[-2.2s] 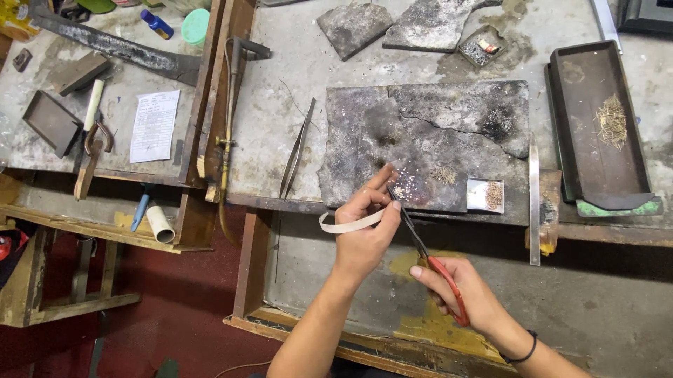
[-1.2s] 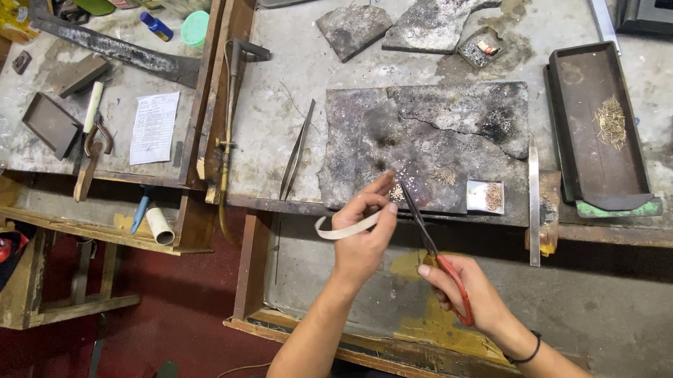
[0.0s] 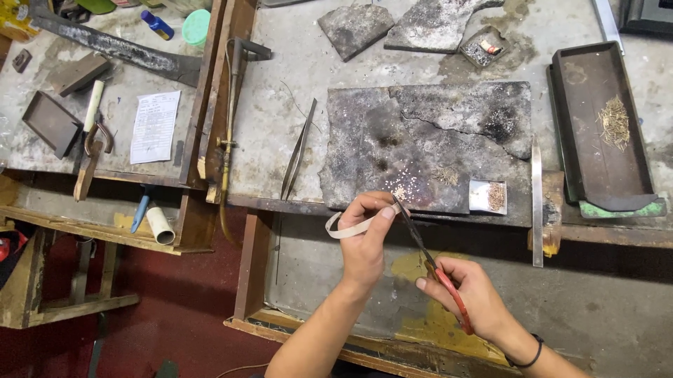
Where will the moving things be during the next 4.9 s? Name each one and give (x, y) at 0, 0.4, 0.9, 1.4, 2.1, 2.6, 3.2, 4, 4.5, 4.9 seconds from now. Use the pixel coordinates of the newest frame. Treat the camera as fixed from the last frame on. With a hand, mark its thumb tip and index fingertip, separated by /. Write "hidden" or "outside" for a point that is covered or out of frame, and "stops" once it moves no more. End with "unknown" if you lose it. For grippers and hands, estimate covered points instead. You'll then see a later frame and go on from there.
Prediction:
curved thin silver strip: (352, 231) (352, 230) (350, 230) (351, 229) (354, 224) (354, 236) (358, 236) (358, 244) (357, 229) (353, 236)
left hand: (389, 209)/(389, 211) (389, 210)/(389, 210) (389, 210)/(387, 211) (389, 209)/(387, 211) (393, 201)/(388, 207) (401, 206)/(400, 214) (402, 206)/(401, 212) (403, 209)/(405, 213) (390, 210)/(389, 214) (394, 213)/(390, 216)
right hand: (415, 281)/(448, 292) (415, 283)/(437, 291) (415, 282)/(440, 293) (415, 280)/(444, 292) (415, 268)/(448, 287) (417, 270)/(448, 287) (419, 272)/(449, 290) (419, 272)/(449, 292) (415, 285)/(437, 295) (413, 289)/(434, 297)

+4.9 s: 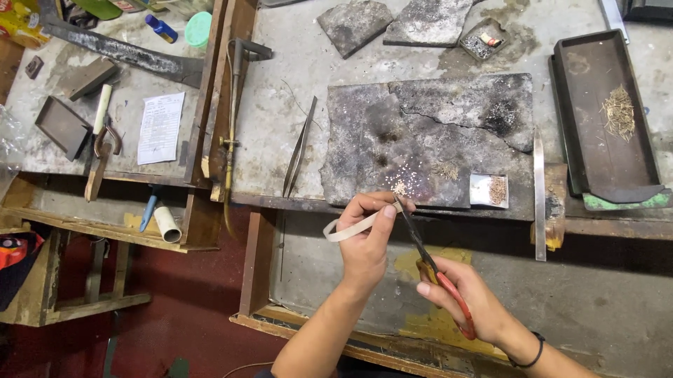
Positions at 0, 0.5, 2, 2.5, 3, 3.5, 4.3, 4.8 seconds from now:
right hand: (414, 284)/(435, 291) (416, 285)/(440, 292) (414, 282)/(438, 295) (417, 278)/(450, 294) (413, 268)/(445, 288) (418, 270)/(446, 292) (418, 270)/(447, 292) (412, 284)/(436, 295)

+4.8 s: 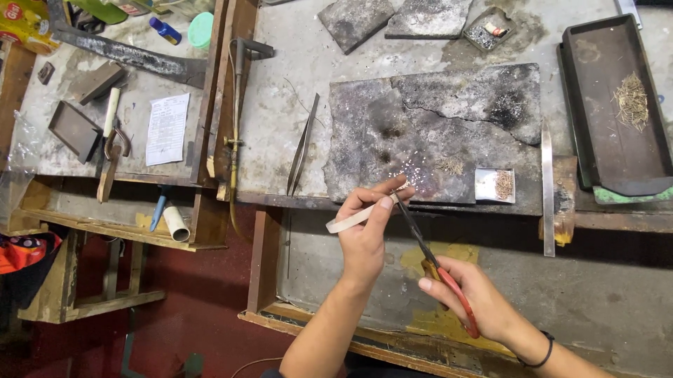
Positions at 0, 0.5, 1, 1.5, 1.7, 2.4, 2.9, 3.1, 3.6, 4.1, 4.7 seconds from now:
red-handled metal shears: (434, 265) (437, 264) (438, 266) (437, 264) (438, 264) (441, 262) (436, 250) (437, 251) (438, 255) (437, 257) (443, 254)
curved thin silver strip: (355, 218) (354, 222) (354, 223) (350, 225) (351, 225) (351, 223) (355, 221) (354, 224) (358, 237) stops
left hand: (387, 200)/(383, 203) (391, 199)/(388, 204) (391, 201)/(390, 205) (388, 201)/(387, 206) (389, 200)/(387, 205) (389, 199)/(389, 203) (399, 197)/(391, 208) (399, 198)/(394, 208) (403, 204)/(399, 214) (405, 205)/(402, 216) (406, 207)/(405, 211)
right hand: (416, 281)/(441, 292) (418, 280)/(450, 295) (422, 282)/(441, 297) (418, 278)/(447, 295) (420, 278)/(450, 295) (420, 274)/(455, 293) (419, 264)/(453, 283) (421, 263)/(455, 286) (423, 268)/(454, 290) stops

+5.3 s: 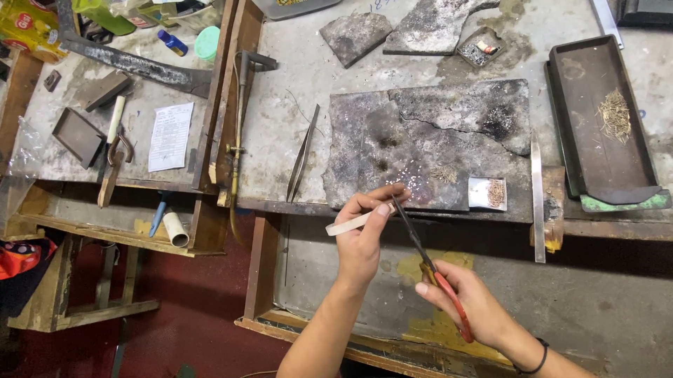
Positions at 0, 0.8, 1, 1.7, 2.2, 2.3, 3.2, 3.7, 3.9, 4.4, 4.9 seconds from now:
red-handled metal shears: (431, 268) (432, 272) (433, 271) (431, 269) (431, 267) (431, 268) (433, 256) (437, 257) (435, 258) (434, 262) (439, 256)
curved thin silver strip: (353, 224) (354, 226) (351, 229) (348, 231) (348, 232) (348, 232) (354, 225) (353, 231) (356, 232) (357, 242) (356, 247)
left hand: (385, 206)/(381, 211) (384, 209)/(385, 213) (384, 208)/(382, 215) (384, 209)/(384, 215) (385, 209)/(384, 214) (385, 208)/(384, 213) (393, 202)/(388, 210) (395, 207)/(392, 215) (398, 210)/(397, 215) (401, 213)/(399, 221) (399, 213)/(393, 222)
right hand: (414, 285)/(437, 296) (415, 285)/(451, 299) (415, 284)/(451, 299) (415, 287)/(442, 296) (416, 284)/(446, 295) (415, 284)/(446, 295) (414, 269)/(446, 291) (420, 270)/(449, 293) (419, 271)/(448, 293) (419, 277)/(448, 298) (429, 271)/(440, 302)

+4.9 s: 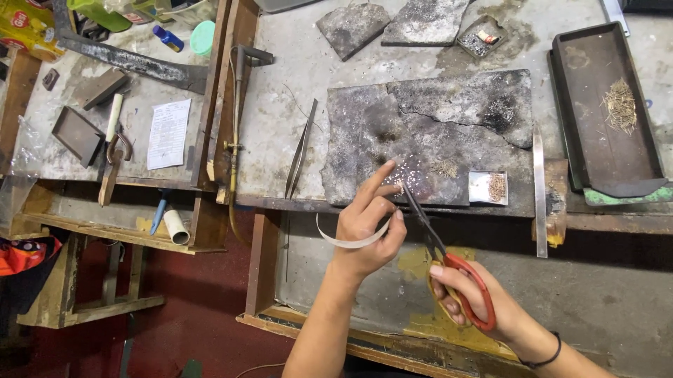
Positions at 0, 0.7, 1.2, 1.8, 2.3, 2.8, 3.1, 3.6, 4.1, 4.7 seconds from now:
red-handled metal shears: (440, 252) (433, 268) (430, 272) (433, 271) (436, 268) (433, 267) (434, 267) (437, 266) (437, 255) (434, 257)
curved thin silver strip: (354, 244) (349, 234) (348, 233) (349, 230) (347, 231) (346, 233) (347, 232) (348, 230) (352, 223) (354, 237)
left hand: (398, 209)/(392, 218) (380, 209)/(378, 215) (380, 209)/(376, 214) (378, 209)/(376, 213) (383, 211)/(381, 215) (381, 209)/(378, 216) (382, 209)/(378, 216) (383, 207)/(380, 214) (388, 199)/(388, 206) (395, 206)/(394, 216)
right hand: (429, 267)/(441, 298) (417, 284)/(438, 294) (415, 292)/(445, 299) (417, 288)/(452, 299) (419, 291)/(437, 298) (417, 287)/(442, 293) (417, 285)/(448, 294) (420, 284)/(453, 295) (419, 270)/(454, 288) (419, 277)/(449, 294)

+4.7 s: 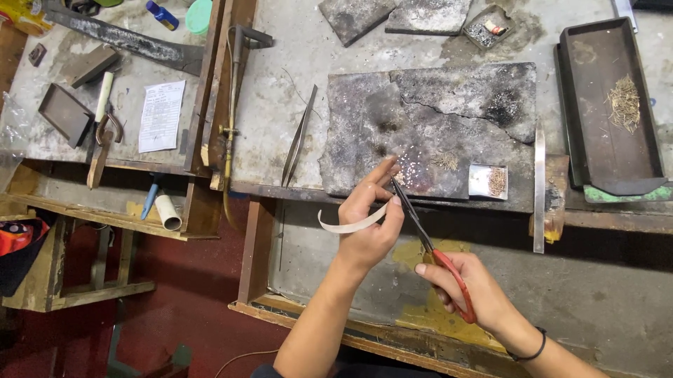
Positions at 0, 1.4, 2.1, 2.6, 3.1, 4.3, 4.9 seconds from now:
red-handled metal shears: (431, 249) (434, 248) (435, 247) (439, 247) (438, 247) (433, 264) (435, 263)
left hand: (395, 196)/(394, 206) (396, 202)/(391, 207) (397, 199)/(392, 205) (399, 200)/(393, 208) (395, 198)/(390, 208) (386, 200)/(384, 204) (383, 204)/(380, 208)
right hand: (416, 268)/(446, 286) (422, 268)/(440, 293) (423, 266)/(437, 291) (424, 265)/(438, 289) (423, 265)/(437, 287) (415, 280)/(450, 293) (416, 282)/(438, 290)

